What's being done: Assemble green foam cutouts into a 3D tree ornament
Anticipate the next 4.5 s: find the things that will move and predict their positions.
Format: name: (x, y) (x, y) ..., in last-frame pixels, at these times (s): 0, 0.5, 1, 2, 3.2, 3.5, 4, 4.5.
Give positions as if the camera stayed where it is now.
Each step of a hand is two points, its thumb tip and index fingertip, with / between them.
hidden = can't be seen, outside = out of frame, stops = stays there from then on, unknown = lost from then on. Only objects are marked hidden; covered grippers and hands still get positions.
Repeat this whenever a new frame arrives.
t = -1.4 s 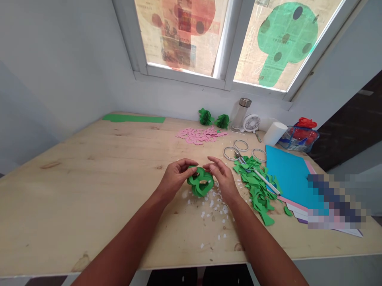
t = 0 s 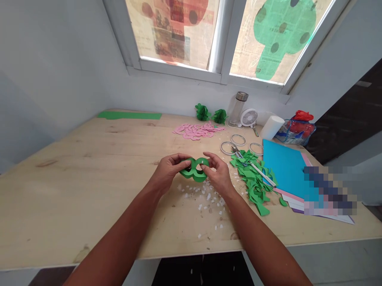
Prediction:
left hand: (193, 163)/(193, 160) (198, 167)/(195, 168) (198, 169)/(196, 171) (196, 163)/(195, 165) (197, 167)/(198, 165) stops
right hand: (201, 167)/(202, 154) (200, 167)/(200, 157) (199, 168)/(197, 157) (204, 164)/(205, 154) (203, 165)/(201, 170) stops

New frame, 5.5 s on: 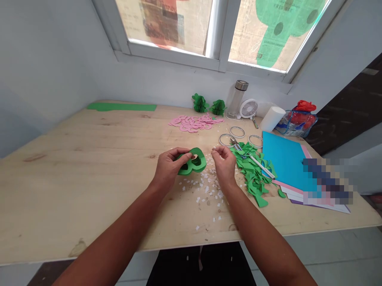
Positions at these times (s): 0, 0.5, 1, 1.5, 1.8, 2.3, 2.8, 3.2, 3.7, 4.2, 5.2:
left hand: (195, 155)/(192, 154) (192, 153)/(189, 152) (189, 152)/(188, 151) (188, 151)/(187, 150) (192, 153)/(189, 152) (194, 157)/(193, 156) (194, 157)/(194, 157) (194, 156)/(195, 157) (197, 159)/(196, 157) (197, 162)/(196, 150) (188, 161)/(192, 153)
right hand: (214, 152)/(213, 152) (209, 154)/(210, 155) (203, 158)/(199, 147) (199, 165)/(197, 145) (196, 163)/(196, 147) (196, 160)/(196, 152) (197, 159)/(195, 153) (197, 157)/(196, 155) (198, 157)/(198, 154) (202, 154)/(203, 154) (203, 156)/(203, 153)

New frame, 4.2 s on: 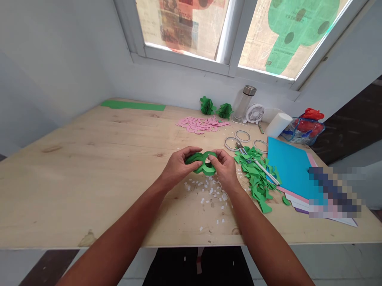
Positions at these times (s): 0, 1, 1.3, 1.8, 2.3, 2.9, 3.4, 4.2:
layered green foam cutout stack: (202, 163) (202, 165) (202, 165) (202, 153) (204, 152) (205, 154) stops
left hand: (204, 164)/(203, 152) (196, 162)/(200, 155) (196, 165)/(201, 157) (197, 156)/(198, 146) (200, 158)/(200, 147) (200, 158)/(201, 149) (200, 159)/(201, 148) (202, 161)/(203, 151)
right hand: (209, 156)/(209, 156) (210, 158)/(210, 155) (209, 158)/(209, 154) (211, 159)/(210, 159) (204, 161)/(204, 162) (206, 162)/(205, 163) (206, 161)/(204, 164) (207, 161)/(203, 160)

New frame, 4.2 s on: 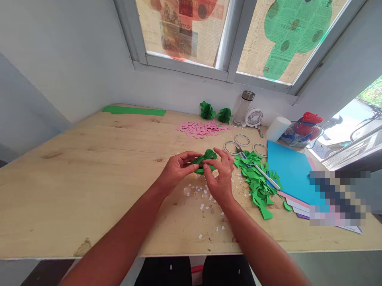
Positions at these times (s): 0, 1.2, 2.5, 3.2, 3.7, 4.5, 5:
layered green foam cutout stack: (204, 161) (201, 174) (203, 174) (203, 176) (201, 165) stops
left hand: (201, 167)/(202, 156) (199, 172)/(202, 164) (200, 167)/(202, 163) (201, 167)/(202, 165) (199, 164)/(198, 162) (201, 168)/(204, 165) (201, 169)/(205, 167)

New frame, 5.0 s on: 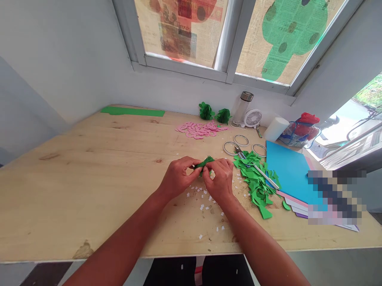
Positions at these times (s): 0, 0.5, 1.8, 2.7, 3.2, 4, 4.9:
layered green foam cutout stack: (204, 165) (203, 164) (196, 167) (196, 176) (195, 169) stops
left hand: (201, 169)/(205, 167) (200, 165)/(201, 163) (190, 157)/(189, 157) (197, 172)/(200, 171) (197, 167)/(197, 166) (198, 169)/(202, 168) (201, 168)/(202, 166)
right hand: (206, 167)/(205, 172) (207, 167)/(205, 172) (206, 163)/(207, 152) (201, 170)/(200, 157) (203, 168)/(202, 171) (206, 168)/(204, 171) (207, 169)/(205, 173)

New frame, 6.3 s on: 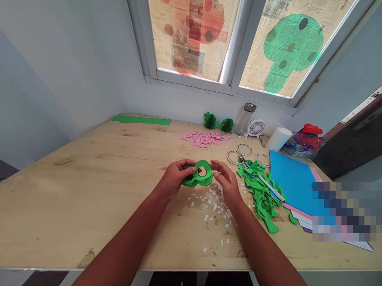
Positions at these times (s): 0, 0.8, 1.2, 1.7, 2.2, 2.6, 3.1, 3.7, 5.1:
layered green foam cutout stack: (199, 174) (201, 180) (203, 180) (205, 183) (208, 180) (206, 181) (206, 180) stops
left hand: (200, 168)/(199, 167) (204, 171)/(204, 173) (206, 175)/(206, 172) (207, 179)/(206, 172) (206, 176)/(206, 173) (206, 175)/(205, 175) (206, 174)/(204, 176) (207, 173)/(205, 174) (204, 177)/(209, 176)
right hand: (214, 173)/(211, 162) (209, 174)/(209, 165) (211, 173)/(210, 165) (208, 175)/(209, 174) (213, 171)/(215, 170) (211, 172)/(213, 171) (209, 175)/(210, 170) (216, 171)/(215, 170) (213, 176)/(211, 180)

